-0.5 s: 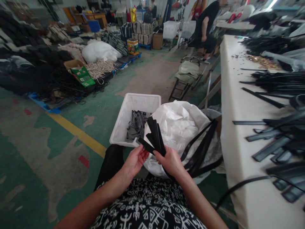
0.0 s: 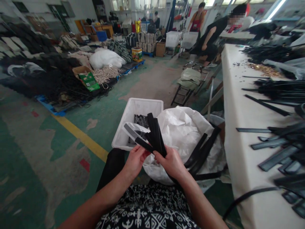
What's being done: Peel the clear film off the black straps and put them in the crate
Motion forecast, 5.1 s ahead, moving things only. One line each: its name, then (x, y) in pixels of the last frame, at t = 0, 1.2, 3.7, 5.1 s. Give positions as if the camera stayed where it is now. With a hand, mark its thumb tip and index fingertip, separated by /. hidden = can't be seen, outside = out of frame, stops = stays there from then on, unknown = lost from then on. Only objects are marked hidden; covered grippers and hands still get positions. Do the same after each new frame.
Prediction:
bundle of black straps: (157, 137) (153, 139) (159, 147) (193, 148)
black strap: (144, 144) (143, 144) (153, 147) (173, 149)
clear film strip: (133, 130) (135, 138) hidden hidden
left hand: (144, 144)/(145, 144) (146, 146)/(147, 146) (158, 145)/(158, 145) unknown
right hand: (156, 153)/(156, 155) (155, 151)/(156, 153) (159, 159)/(159, 157) (184, 160)/(182, 159)

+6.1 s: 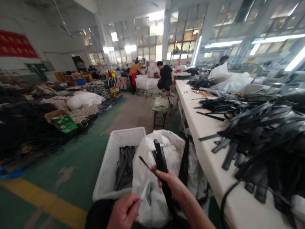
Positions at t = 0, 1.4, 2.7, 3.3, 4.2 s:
bundle of black straps: (162, 167) (164, 157) (152, 153) (149, 153) (143, 166)
black strap: (148, 167) (151, 173) (140, 170) (137, 169) (126, 186)
clear film strip: (143, 194) (137, 197) (145, 218) (143, 212) (93, 177)
left hand: (139, 203)/(143, 203) outside/(134, 216) outside outside (102, 173)/(103, 176)
right hand: (154, 172)/(152, 171) (155, 170)/(151, 167) (145, 166)/(142, 164) (143, 165)/(139, 163) (138, 183)/(139, 179)

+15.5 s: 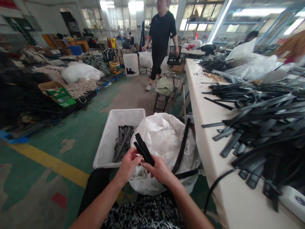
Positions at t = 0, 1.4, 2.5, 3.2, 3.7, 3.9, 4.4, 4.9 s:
bundle of black straps: (145, 153) (179, 147) (154, 145) (133, 140) (146, 118) (151, 116) (148, 117) (133, 141)
black strap: hidden (171, 145) (146, 154) (125, 147) (137, 121) (144, 118) (141, 119) (124, 149)
clear film strip: hidden hidden (138, 161) (115, 131) (109, 184) (117, 165) (124, 173) (112, 150)
right hand: (143, 165)/(143, 164) (171, 150)/(168, 152) (150, 157)/(143, 157) (130, 153)/(128, 152) (138, 126)/(136, 129) (143, 122)/(142, 126) (140, 123)/(140, 124) (129, 151)/(128, 153)

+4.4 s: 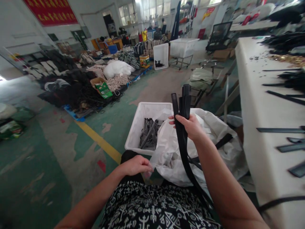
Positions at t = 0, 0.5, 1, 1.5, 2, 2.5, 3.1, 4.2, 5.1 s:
bundle of black straps: (185, 109) (166, 132) (164, 130) (164, 142) (159, 142) (160, 139) (160, 139) (161, 142) (176, 140)
black strap: (176, 111) (157, 137) (155, 135) (154, 147) (152, 146) (155, 145) (155, 144) (157, 146) (165, 154)
clear film strip: (155, 158) (146, 136) (159, 149) (142, 135) (143, 138) (144, 133) (143, 130) (152, 137) (161, 140)
left hand: (153, 168)/(153, 171) (148, 139)/(148, 140) (162, 156)/(164, 156) (143, 133)/(142, 135) (147, 140)/(146, 141) (151, 140)/(150, 140) (153, 139)/(152, 140) (157, 142)/(155, 142) (166, 143)/(166, 145)
right hand: (176, 115)/(174, 116) (163, 140)/(160, 141) (158, 141)/(160, 142) (160, 152)/(161, 156) (158, 152)/(159, 156) (162, 150)/(162, 153) (162, 149)/(163, 152) (163, 151)/(163, 154) (173, 147)/(173, 152)

